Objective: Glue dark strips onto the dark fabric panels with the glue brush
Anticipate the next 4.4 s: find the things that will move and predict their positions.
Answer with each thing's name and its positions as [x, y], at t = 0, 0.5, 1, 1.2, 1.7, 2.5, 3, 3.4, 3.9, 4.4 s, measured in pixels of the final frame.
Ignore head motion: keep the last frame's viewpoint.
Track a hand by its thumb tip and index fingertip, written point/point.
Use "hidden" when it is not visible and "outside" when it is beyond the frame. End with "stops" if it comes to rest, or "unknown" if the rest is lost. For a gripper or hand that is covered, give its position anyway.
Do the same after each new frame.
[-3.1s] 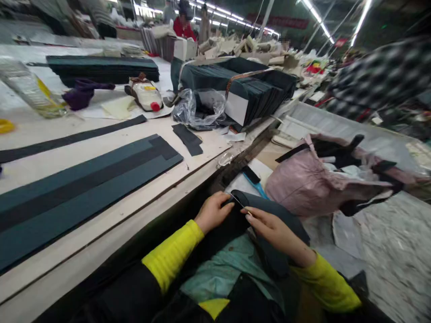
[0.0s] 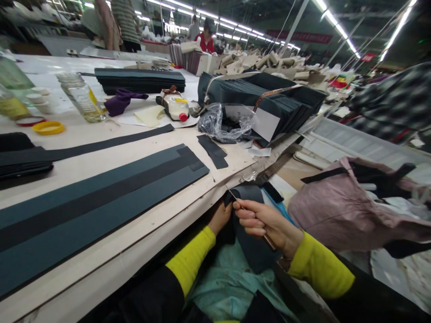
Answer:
bunch of dark fabric panels: hidden [246, 225] [252, 221] [253, 220] [255, 220] [255, 219] [258, 214] [259, 211] [253, 201] [251, 197]
thin metal awl: [238, 204] [237, 201] [253, 219] [255, 219] [257, 220] [257, 222] [252, 218] [249, 214] hidden hidden
right hand: [237, 202]/[238, 208] [237, 202]/[236, 209] [260, 227]/[254, 237] [260, 226]/[253, 236] [261, 226]/[253, 236] [263, 229]/[254, 238] [255, 226]/[247, 228] [253, 222]/[246, 221] [243, 211]/[239, 216] [240, 208]/[237, 213]

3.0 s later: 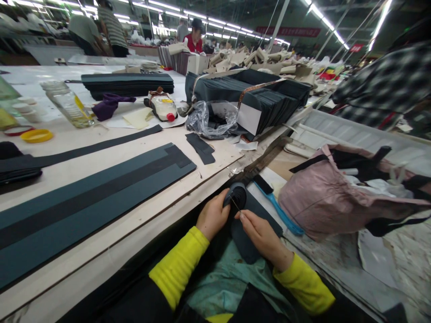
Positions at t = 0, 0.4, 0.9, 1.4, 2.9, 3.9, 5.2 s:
bunch of dark fabric panels: [244, 205] [245, 202] [238, 193] [237, 190] hidden [240, 215] [237, 209]
thin metal awl: [238, 209] [236, 205] hidden hidden [225, 190] hidden hidden
left hand: [227, 204]/[230, 189] [232, 200]/[234, 200] [225, 192]/[226, 189] [225, 192]/[226, 189] unknown
right hand: [241, 216]/[235, 220] [239, 213]/[234, 213] [228, 203]/[227, 208] [226, 201]/[225, 206] [228, 195]/[227, 202] [227, 187]/[230, 194] [221, 171]/[222, 177]

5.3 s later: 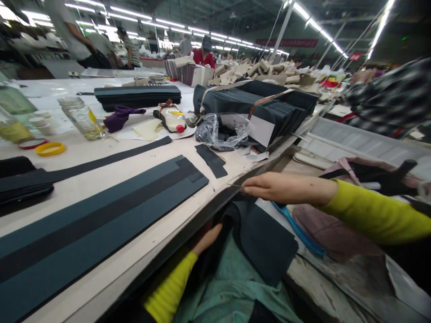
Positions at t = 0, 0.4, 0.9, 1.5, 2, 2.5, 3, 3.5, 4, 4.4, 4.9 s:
bunch of dark fabric panels: [254, 226] [259, 231] [268, 238] [267, 238] [263, 235] [272, 236] [260, 242] [229, 285] [227, 303] [225, 300] [225, 309]
right hand: [242, 191]/[242, 197] [291, 225]/[277, 224] [320, 243]/[303, 233] outside outside/[412, 194] unknown

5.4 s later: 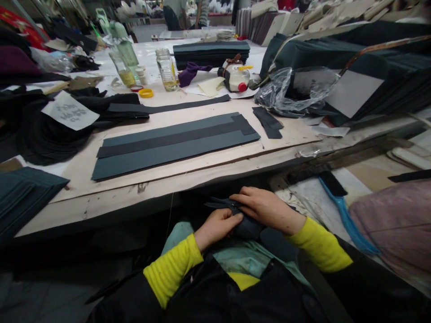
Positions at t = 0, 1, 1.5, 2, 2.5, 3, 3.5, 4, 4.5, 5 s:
left hand: [242, 217]/[234, 227] [227, 215]/[232, 209] [228, 218]/[229, 216] [226, 220]/[225, 219] [216, 221]/[216, 220] [220, 215]/[221, 213] [231, 222]/[227, 231] [236, 217]/[230, 225] [238, 219]/[229, 225] [237, 225]/[226, 230]
right hand: [242, 206]/[232, 199] [242, 213]/[219, 198] [240, 217]/[228, 209] [236, 218]/[228, 215] [238, 204]/[235, 199] [234, 223]/[236, 219] [236, 214]/[238, 217] [242, 220]/[235, 223] [241, 218]/[238, 220] [240, 205]/[238, 205]

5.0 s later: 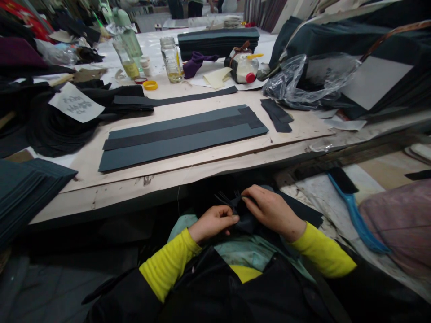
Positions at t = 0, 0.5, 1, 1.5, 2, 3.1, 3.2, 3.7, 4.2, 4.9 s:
bunch of dark fabric panels: [249, 219] [251, 224] [250, 221] [251, 223] [252, 222] [247, 206] [252, 201] stops
left hand: [243, 218]/[231, 223] [241, 219]/[232, 224] [240, 221]/[230, 226] [240, 220]/[231, 227] [229, 216]/[231, 207] [223, 210]/[222, 211] [224, 211]/[223, 211] [225, 214]/[228, 207] [223, 214]/[228, 210] [225, 214]/[229, 214]
right hand: [246, 199]/[243, 199] [243, 209]/[223, 200] [244, 205]/[225, 198] [238, 208]/[233, 206] [236, 211]/[234, 210] [229, 223]/[236, 210] [231, 218]/[235, 213] [235, 212]/[233, 213] [236, 213]/[233, 214] [236, 214]/[235, 216]

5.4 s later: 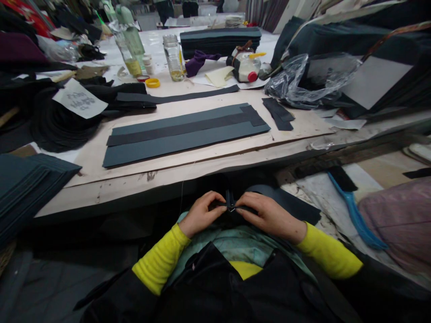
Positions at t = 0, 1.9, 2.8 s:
bunch of dark fabric panels: [256, 197] [260, 200] [250, 221]
left hand: [225, 208]/[226, 206] [148, 259]/[150, 248] [226, 210]/[229, 210]
right hand: [239, 211]/[235, 210] [242, 217]/[235, 218] [249, 217]/[246, 201]

